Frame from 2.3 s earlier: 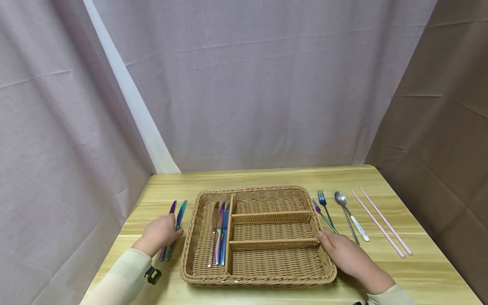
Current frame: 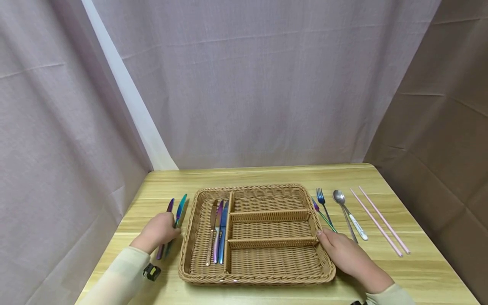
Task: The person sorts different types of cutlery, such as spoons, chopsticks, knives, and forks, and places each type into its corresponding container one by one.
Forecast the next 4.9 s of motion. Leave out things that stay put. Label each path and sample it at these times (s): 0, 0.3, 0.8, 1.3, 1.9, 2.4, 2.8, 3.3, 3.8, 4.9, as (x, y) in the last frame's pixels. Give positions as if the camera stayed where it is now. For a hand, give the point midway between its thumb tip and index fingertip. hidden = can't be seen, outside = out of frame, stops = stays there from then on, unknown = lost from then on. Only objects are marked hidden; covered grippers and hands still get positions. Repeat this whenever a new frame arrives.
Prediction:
teal iridescent knife: (176, 225) (178, 219) (183, 215) (193, 211) (203, 220) (203, 224) (204, 227) (204, 229) (207, 229) (208, 233)
left hand: (185, 230) (186, 224) (191, 220) (199, 217) (210, 224) (212, 231) (213, 234) stops

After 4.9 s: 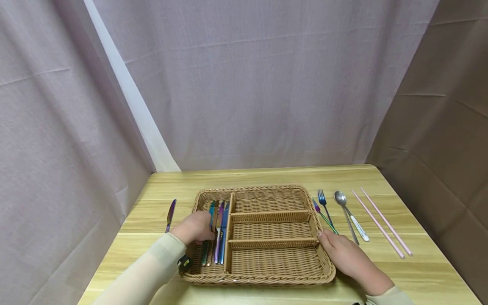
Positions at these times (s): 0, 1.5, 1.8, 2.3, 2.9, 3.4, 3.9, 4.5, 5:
purple iridescent knife: (168, 228) (168, 228) (168, 228) (167, 229) (169, 228) (168, 229) (170, 229) (174, 222) (178, 219)
left hand: (217, 235) (187, 215) (174, 224) (175, 233) (176, 232) (177, 233) (179, 232) (182, 228) (186, 224)

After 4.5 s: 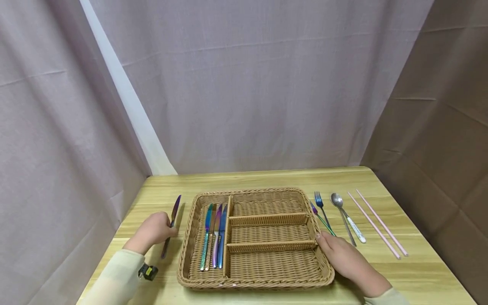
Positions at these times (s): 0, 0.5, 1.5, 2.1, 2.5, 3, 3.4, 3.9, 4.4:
purple iridescent knife: (172, 226) (176, 223) (196, 224) (203, 228) (206, 230) (208, 234) (208, 234) (205, 235) (203, 236)
left hand: (180, 232) (184, 228) (201, 228) (207, 233) (211, 234) (213, 236) (215, 238) (215, 235) (217, 223)

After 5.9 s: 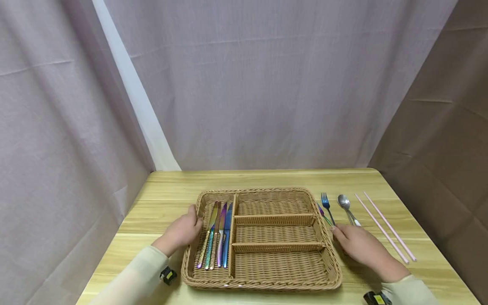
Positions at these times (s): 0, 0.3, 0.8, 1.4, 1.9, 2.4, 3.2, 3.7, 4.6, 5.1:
rainbow iridescent fork: (333, 227) (333, 227) (333, 227) (335, 227) (333, 229) (335, 229) (341, 219) (329, 217) (286, 246) (280, 261)
right hand: (339, 231) (351, 228) (346, 226) (342, 226) (343, 227) (345, 228) (349, 218) (333, 215) (294, 245) (290, 259)

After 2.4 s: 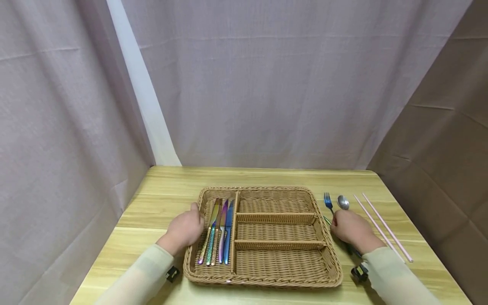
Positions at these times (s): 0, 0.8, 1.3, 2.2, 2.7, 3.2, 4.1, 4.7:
rainbow iridescent fork: (335, 229) (342, 219) (332, 217) (289, 244) (283, 258) (281, 262) stops
right hand: (344, 227) (349, 218) (335, 215) (296, 244) (293, 257) (291, 259) stops

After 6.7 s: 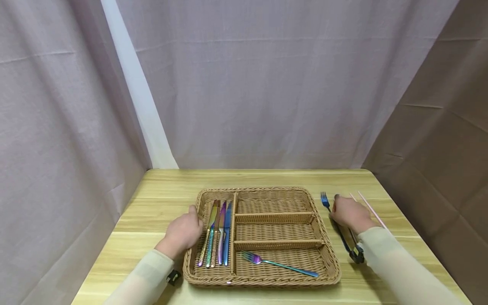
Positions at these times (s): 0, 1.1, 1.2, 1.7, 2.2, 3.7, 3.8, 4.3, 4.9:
blue metal fork: (335, 222) (337, 221) (337, 221) (335, 213) (324, 212) (284, 264) stops
right hand: (342, 214) (344, 214) (344, 213) (339, 209) (325, 208) (287, 257) stops

